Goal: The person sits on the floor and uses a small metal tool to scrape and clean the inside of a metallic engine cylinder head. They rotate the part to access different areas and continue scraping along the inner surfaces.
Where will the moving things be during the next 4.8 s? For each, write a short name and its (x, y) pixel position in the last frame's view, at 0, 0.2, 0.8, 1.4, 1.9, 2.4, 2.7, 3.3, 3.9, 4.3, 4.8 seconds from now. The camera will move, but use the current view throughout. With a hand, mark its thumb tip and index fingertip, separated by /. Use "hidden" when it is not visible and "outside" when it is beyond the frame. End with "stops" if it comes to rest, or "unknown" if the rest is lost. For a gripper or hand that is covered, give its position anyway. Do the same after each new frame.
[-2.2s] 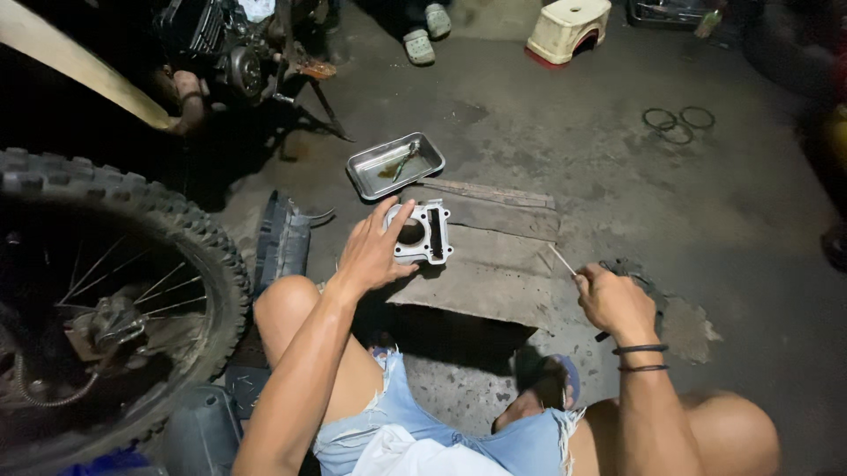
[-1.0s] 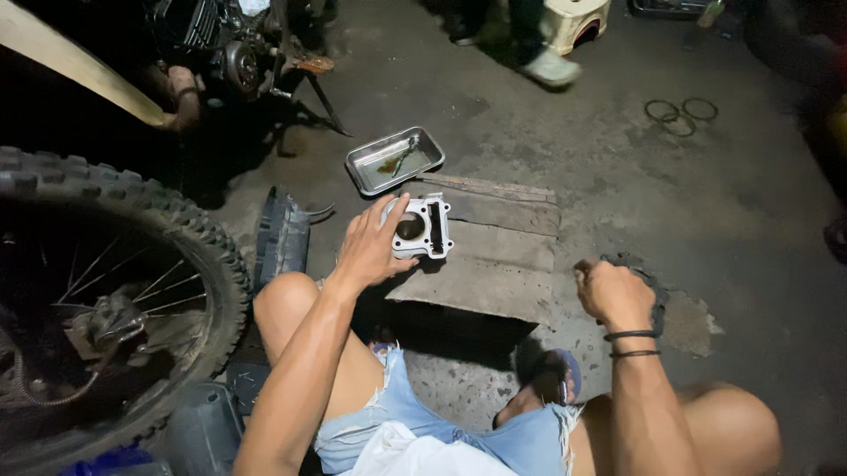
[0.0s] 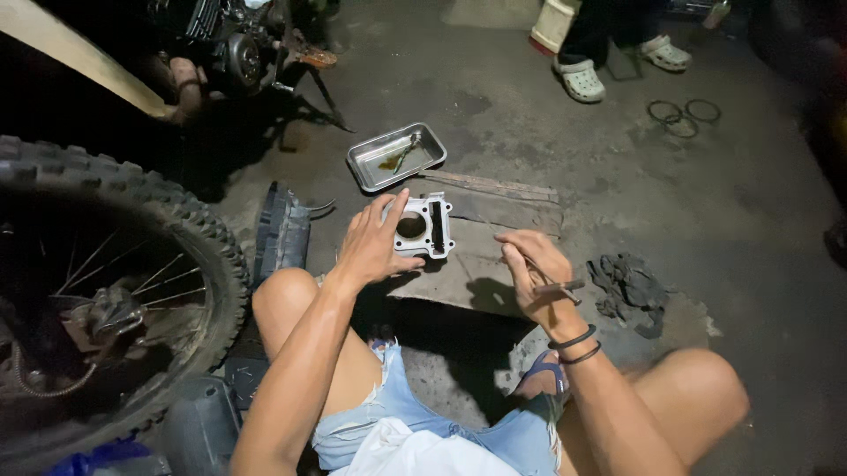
thin metal T-handle tool: (533, 266) (513, 261) (491, 262) (489, 258) (488, 258) (482, 261) (485, 262) (483, 263) (473, 267) (472, 270) (464, 272)
left hand: (420, 269)/(407, 192) (419, 268)/(408, 195) (416, 269)/(413, 204) stops
right hand: (510, 243)/(498, 234) (490, 246)/(482, 240) (473, 241)/(469, 236) (471, 237)/(463, 233) (467, 239)/(462, 235) (466, 241)/(457, 238) (469, 243)/(460, 239) (463, 244)/(456, 240) (456, 255)/(454, 246) stops

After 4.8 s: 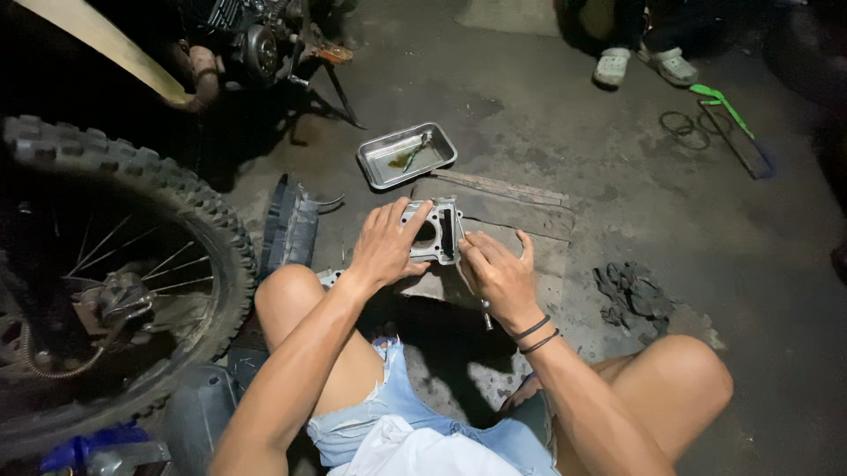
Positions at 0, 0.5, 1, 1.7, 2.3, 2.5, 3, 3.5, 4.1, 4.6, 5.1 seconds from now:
thin metal T-handle tool: (474, 274) (465, 276) (453, 279) (454, 280) (461, 276) (458, 277) (458, 278) (458, 277) (468, 276) (484, 273) (533, 276)
right hand: (464, 258)/(459, 247) (457, 260)/(453, 248) (446, 263)/(452, 257) (444, 267)/(456, 262) (454, 257)/(454, 253) (454, 258)/(455, 254) (452, 261)/(453, 255) (453, 261)/(455, 256) (457, 256)/(460, 256) (469, 257)/(472, 247) (519, 259)/(517, 252)

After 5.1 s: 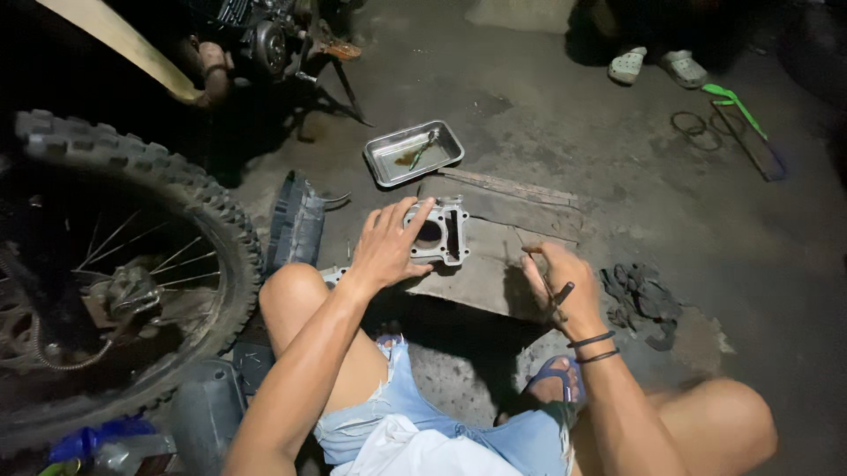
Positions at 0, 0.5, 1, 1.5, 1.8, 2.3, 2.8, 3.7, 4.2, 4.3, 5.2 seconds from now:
thin metal T-handle tool: (541, 276) (538, 298) (548, 290) (583, 286) (600, 290) (612, 298) (618, 295) (512, 276) (478, 271) stops
right hand: (527, 259)/(525, 251) (525, 280)/(531, 279) (540, 271)/(544, 268) (563, 266)/(567, 266) (582, 279)/(582, 279) (595, 279)/(586, 281) (596, 268)/(594, 275) (483, 254)/(493, 278) (455, 246)/(466, 267) stops

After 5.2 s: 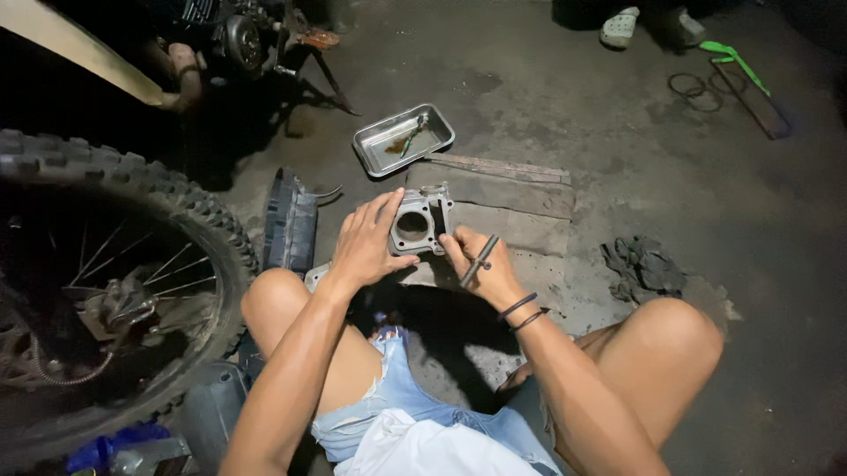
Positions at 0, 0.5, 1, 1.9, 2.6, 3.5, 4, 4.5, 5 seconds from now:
silver finned engine cylinder: (418, 221) (417, 220) (419, 222) (418, 221) (418, 222) (424, 206) stops
thin metal T-handle tool: (470, 257) (477, 254) (506, 252) (533, 217) (570, 207) (560, 216) (567, 218) (549, 230) (506, 234)
left hand: (414, 264)/(401, 190) (414, 264)/(400, 190) (409, 257)/(382, 175) (405, 269)/(395, 187) (408, 267)/(395, 185) (426, 249)/(402, 171) (437, 234)/(409, 159) (436, 234)/(412, 164) (434, 240)/(412, 167)
right hand: (447, 236)/(455, 258) (450, 240)/(459, 264) (495, 238)/(501, 236) (517, 209)/(522, 226) (550, 203)/(556, 217) (541, 220)/(552, 230) (549, 215)/(553, 230) (530, 221)/(530, 226) (503, 234)/(487, 203)

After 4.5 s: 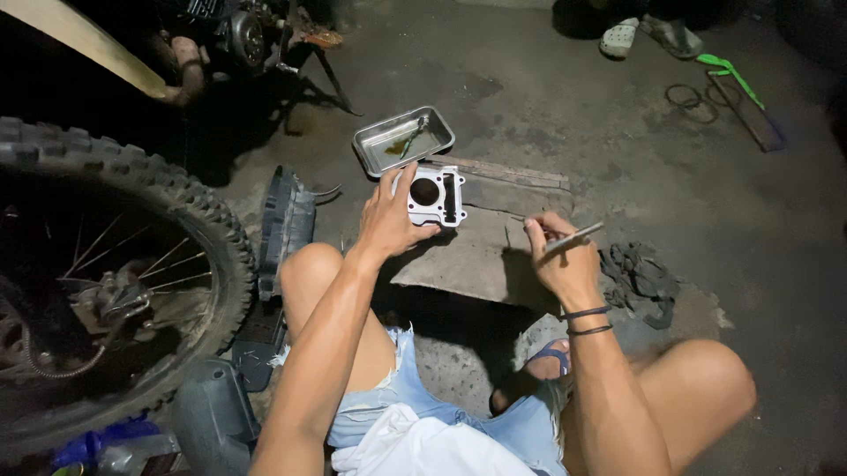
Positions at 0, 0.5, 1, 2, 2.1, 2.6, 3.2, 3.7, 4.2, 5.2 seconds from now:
silver finned engine cylinder: (430, 197) (428, 202) (428, 208) (429, 208) (431, 206) (427, 207) (410, 208) (415, 208) (428, 207) (428, 207)
thin metal T-handle tool: (549, 233) (507, 235) (538, 223) (533, 237) (532, 240) (514, 265) (501, 261) (506, 245) stops
left hand: (437, 235)/(414, 164) (434, 240)/(414, 167) (430, 246)/(413, 173) (430, 243)/(411, 177) (438, 245)/(395, 172) (442, 244)/(389, 177) (426, 230)/(370, 181) (423, 240)/(384, 174) (429, 247)/(401, 170) (430, 246)/(405, 168)
right hand: (531, 223)/(531, 229) (504, 236)/(490, 205) (541, 227)/(529, 216) (524, 226)/(515, 203) (521, 225)/(510, 201) (490, 259)/(477, 238) (471, 244)/(464, 224) (486, 226)/(477, 206) (467, 229)/(465, 222) (473, 225)/(467, 209)

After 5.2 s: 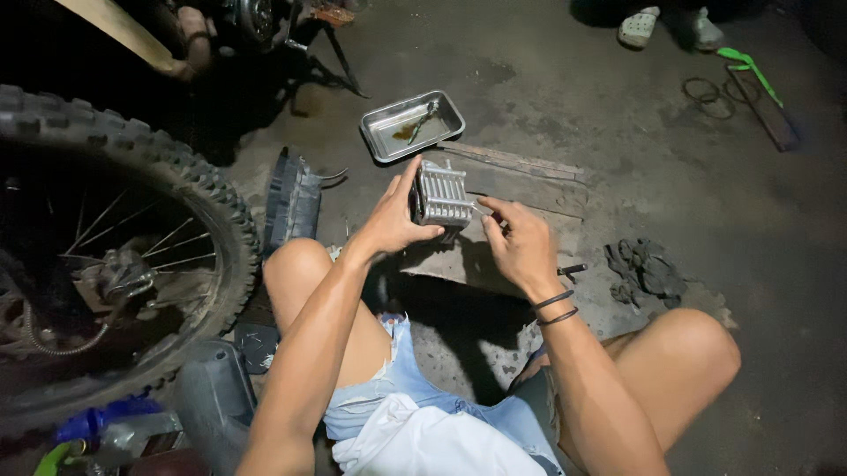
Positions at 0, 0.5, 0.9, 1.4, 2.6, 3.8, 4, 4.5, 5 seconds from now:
thin metal T-handle tool: (523, 242) (524, 242) (525, 242) (526, 243) (532, 239) (545, 257) (538, 245) (512, 244) (508, 250)
right hand: (488, 216)/(482, 200) (488, 218)/(479, 203) (485, 218)/(476, 207) (492, 215)/(485, 200) (522, 212)/(509, 192) (511, 232)/(509, 226) (501, 212)/(495, 205) (481, 210)/(477, 208) (474, 217)/(468, 214)

